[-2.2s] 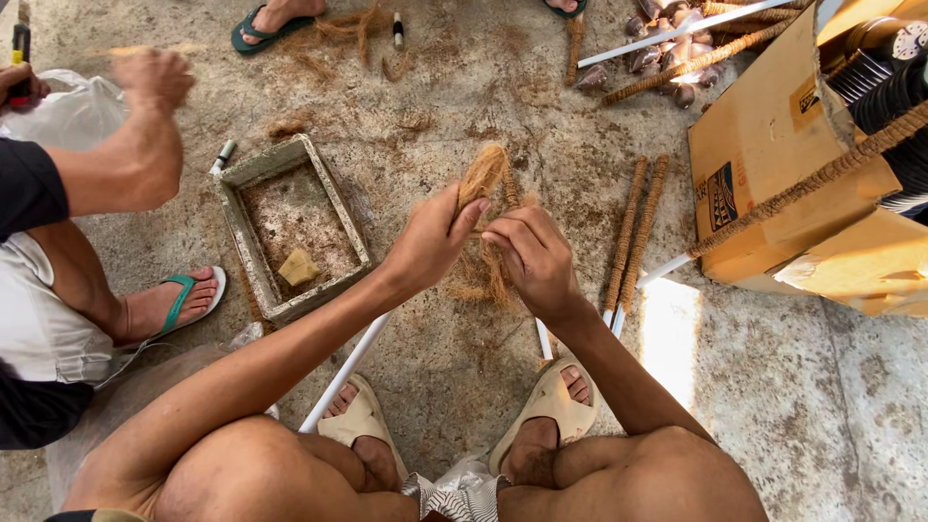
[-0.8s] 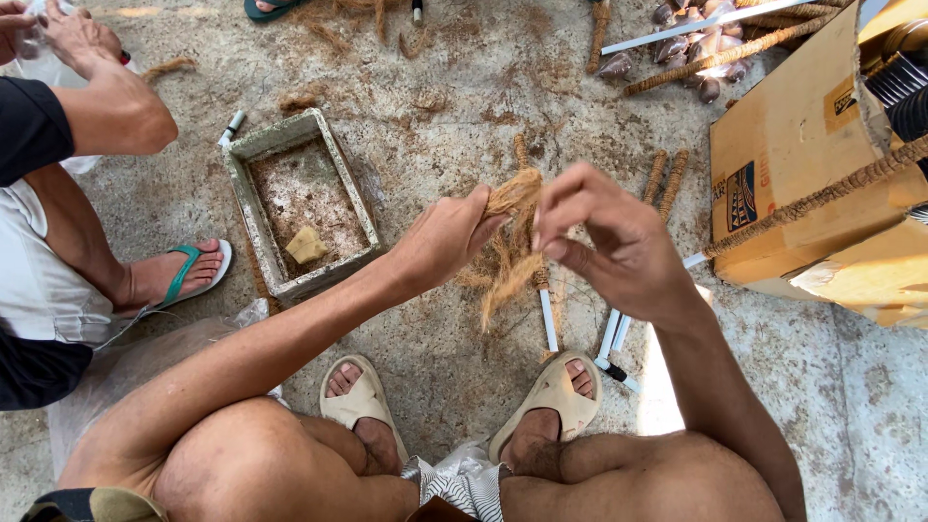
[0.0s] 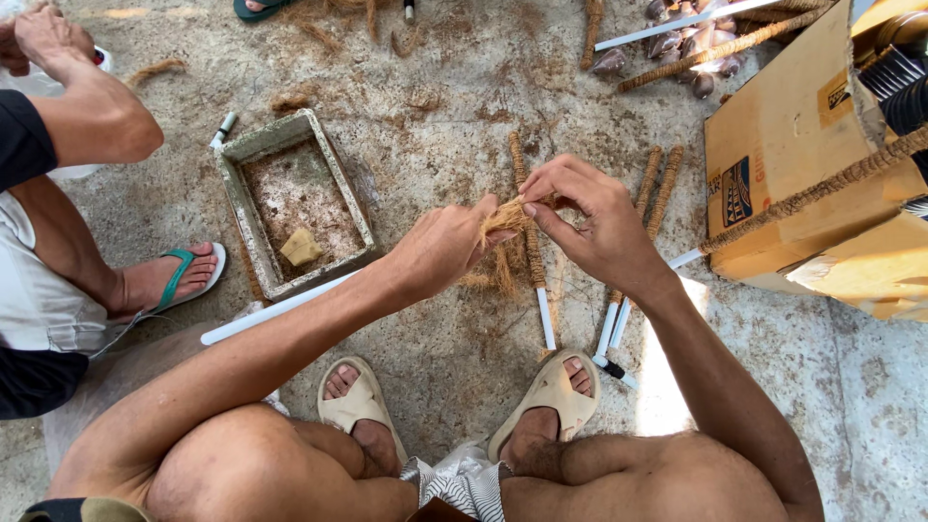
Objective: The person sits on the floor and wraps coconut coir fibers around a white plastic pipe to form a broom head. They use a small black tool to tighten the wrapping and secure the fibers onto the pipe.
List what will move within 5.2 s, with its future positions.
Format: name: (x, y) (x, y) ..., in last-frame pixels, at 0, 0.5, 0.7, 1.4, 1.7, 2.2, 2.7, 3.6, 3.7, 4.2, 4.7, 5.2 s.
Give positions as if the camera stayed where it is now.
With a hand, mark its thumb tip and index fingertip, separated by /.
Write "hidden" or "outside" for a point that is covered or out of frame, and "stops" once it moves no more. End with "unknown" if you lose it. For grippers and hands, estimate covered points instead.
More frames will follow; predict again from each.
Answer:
white plastic pipe with coir-wrapped tip: (502, 219) (572, 156) (581, 146) (653, 135) (670, 141) (708, 162) (859, 129) (745, 157) (754, 149) (726, 192) (747, 182) (743, 207)
left hand: (506, 232)/(489, 229) (580, 172)/(564, 172) (591, 163)/(572, 170) (664, 148)/(656, 151) (659, 142)/(673, 151) (749, 141)/(718, 174) (883, 141)/(843, 162) (749, 171)/(719, 183) (747, 167)/(723, 177) (723, 202)/(693, 213) (758, 190)/(728, 205) (754, 209)/(723, 223)
right hand: (529, 208)/(529, 207) (599, 169)/(595, 146) (607, 157)/(603, 140) (686, 139)/(680, 126) (697, 145)/(690, 138) (749, 158)/(742, 149) (894, 137)/(888, 128) (822, 127)/(798, 118) (775, 141)/(760, 136) (744, 171)/(727, 181) (763, 172)/(758, 181) (812, 180)/(793, 179)

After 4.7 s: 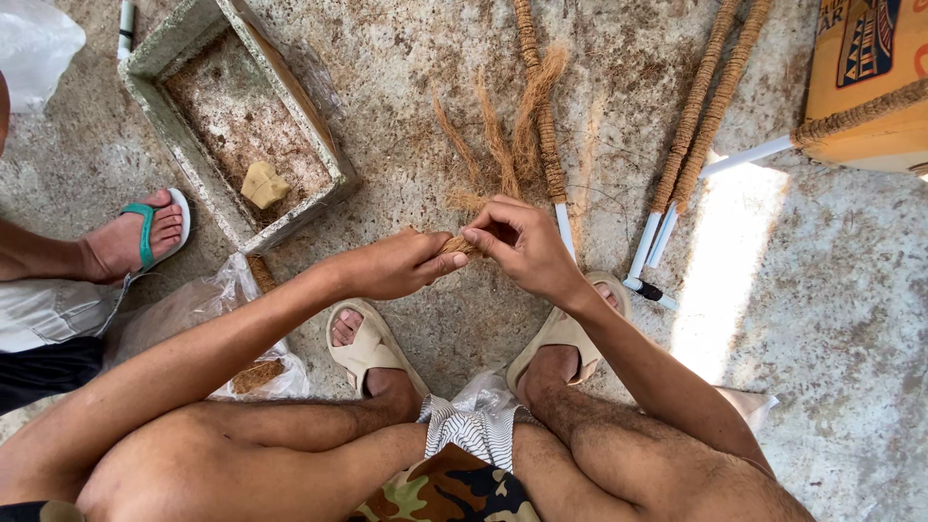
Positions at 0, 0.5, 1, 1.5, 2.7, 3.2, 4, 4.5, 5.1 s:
white plastic pipe with coir-wrapped tip: (454, 246) (486, 259) (396, 218) (441, 199) (432, 214) (385, 208) (313, 268) (306, 281) (331, 264)
left hand: (465, 263)/(438, 276) (487, 272)/(459, 281) (395, 233)/(381, 253) (441, 211)/(427, 226) (436, 227)/(424, 236) (386, 226)/(372, 234) (315, 281)/(310, 278) (309, 292)/(301, 295) (331, 277)/(322, 281)
right hand: (467, 238)/(473, 242) (555, 238)/(545, 222) (481, 322)/(495, 335) (518, 291)/(533, 301) (545, 303)/(533, 309) (511, 331)/(545, 337) (477, 322)/(502, 321) (474, 341)/(504, 355) outside

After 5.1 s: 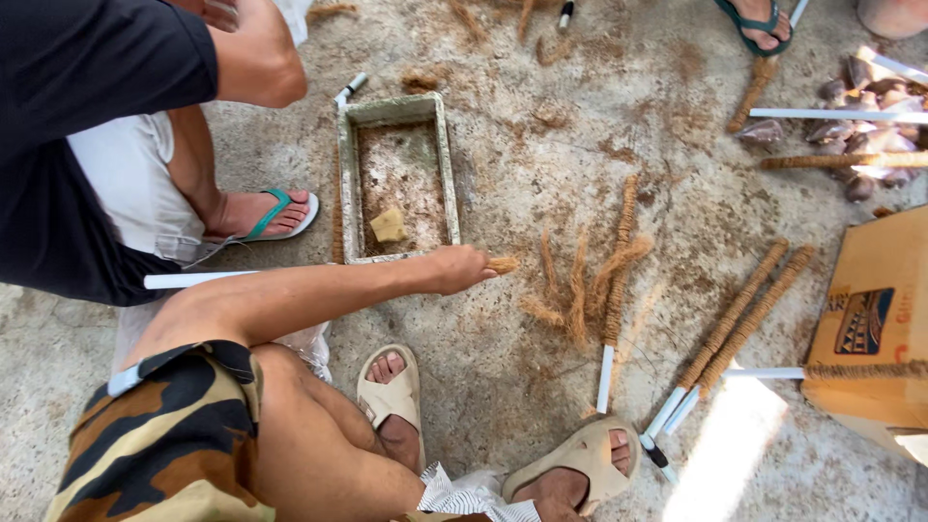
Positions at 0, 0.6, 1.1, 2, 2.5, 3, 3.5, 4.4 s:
white plastic pipe with coir-wrapped tip: (499, 265) (495, 258) (491, 251) (481, 271) (511, 283) (504, 282) (480, 288) (522, 288)
short pipe spool of black thread: (658, 458) (658, 458) (658, 458) (658, 458) (658, 458) (658, 458) (658, 458) (623, 469)
left hand: (497, 276)/(474, 279) (498, 267)/(475, 265) (491, 262)/(472, 253) (483, 281)/(455, 283) (516, 294)/(488, 286) (505, 292)/(481, 291) (477, 298)/(451, 297) (518, 300)/(489, 303)
right hand: outside/(478, 515) outside/(423, 494) (462, 493)/(430, 483) (615, 448)/(633, 474) (608, 435)/(611, 454) (604, 434)/(605, 450) (639, 448)/(641, 449) (634, 475)/(644, 477)

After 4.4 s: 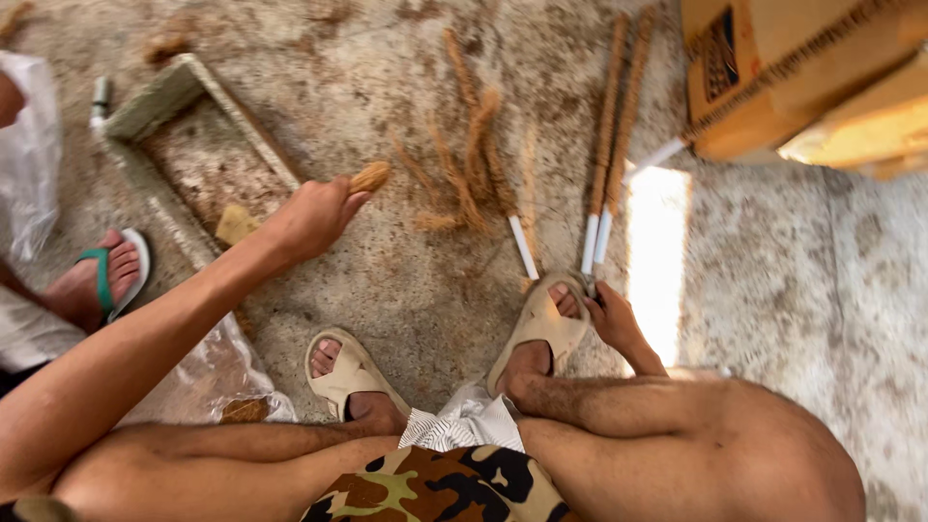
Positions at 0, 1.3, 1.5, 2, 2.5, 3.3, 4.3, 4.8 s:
white plastic pipe with coir-wrapped tip: (365, 180) (161, 340) (450, 293) (443, 320) (358, 190) (95, 47) (293, 89) (222, 37)
short pipe spool of black thread: (592, 290) (351, 236) (328, 135) (427, 114) (474, 101) (522, 112) (399, 164) (359, 132)
left hand: (366, 194)/(346, 216) (423, 286)/(423, 278) (441, 317)/(413, 309) (425, 354)/(412, 312) (346, 227)/(346, 236) (98, 73)/(152, 120) (295, 128)/(306, 140) (229, 75)/(259, 100)
right hand: (575, 289)/(585, 285) (232, 373)/(245, 360) (197, 221)/(210, 215) (348, 99)/(334, 118) (416, 126)/(399, 135) (493, 152)/(449, 146) (339, 226)/(351, 194) (348, 207)/(355, 223)

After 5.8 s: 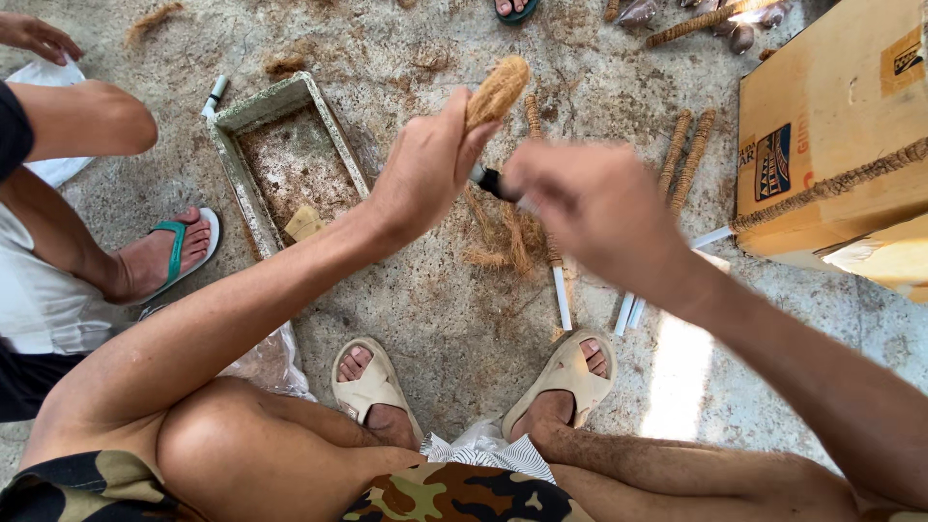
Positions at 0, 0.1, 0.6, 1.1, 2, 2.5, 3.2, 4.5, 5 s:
white plastic pipe with coir-wrapped tip: (493, 96) (509, 101) (511, 104) (507, 116) (470, 74) (511, 135) (505, 125) (497, 101) (499, 189)
short pipe spool of black thread: (499, 184) (523, 199) (525, 198) (518, 208) (501, 172) (514, 227) (511, 216) (500, 185) (521, 219)
left hand: (485, 116)/(476, 134) (500, 126)/(494, 142) (502, 127)/(491, 140) (499, 140)/(489, 155) (469, 108)/(472, 114) (503, 159)/(492, 172) (495, 145)/(486, 164) (493, 125)/(491, 144) (510, 209)/(488, 220)
right hand: (535, 186)/(528, 196) (576, 107)/(562, 130) (588, 108)/(578, 131) (583, 123)/(572, 149) (483, 266)/(488, 286) (588, 124)/(583, 150) (531, 164)/(529, 178) (500, 165)/(498, 163) (507, 180)/(519, 190)

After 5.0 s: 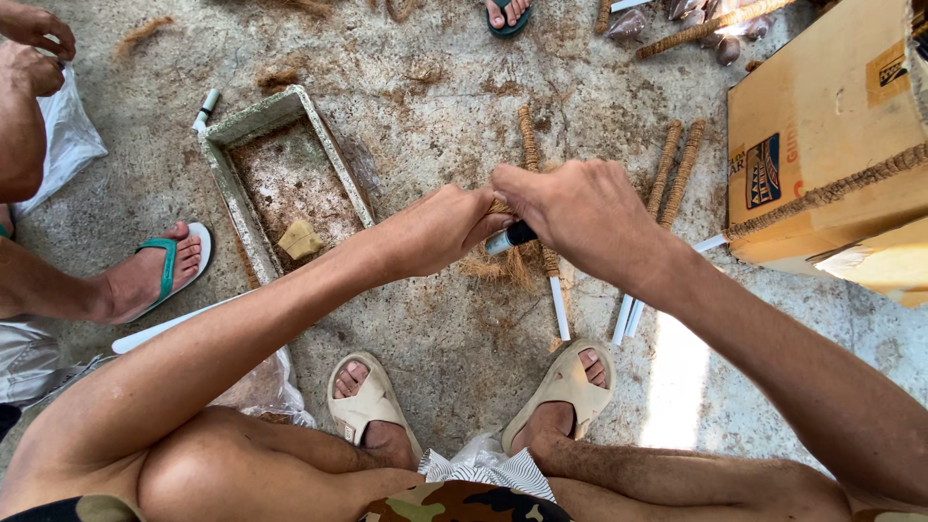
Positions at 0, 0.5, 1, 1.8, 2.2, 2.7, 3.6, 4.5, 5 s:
white plastic pipe with coir-wrapped tip: (496, 203) (493, 207) (504, 209) (504, 190) (495, 214) (501, 251) (505, 228) (497, 263) (509, 282)
short pipe spool of black thread: (519, 233) (512, 235) (517, 238) (520, 232) (527, 201) (527, 235) (535, 253) (530, 235) (534, 248)
left hand: (507, 223)/(485, 234) (503, 226)/(475, 243) (506, 227)/(487, 243) (500, 207)/(480, 232) (495, 227)/(472, 245) (500, 262)/(479, 272) (488, 258)/(472, 265) (501, 284)/(465, 289) (516, 318)/(489, 309)
right hand: (504, 194)/(516, 203) (494, 217)/(512, 207) (493, 218)/(532, 116) (519, 197)/(531, 164) (534, 208)/(519, 186) (519, 266)/(516, 242) (546, 248)/(556, 272) (514, 278)/(536, 266) (523, 295)/(544, 276)

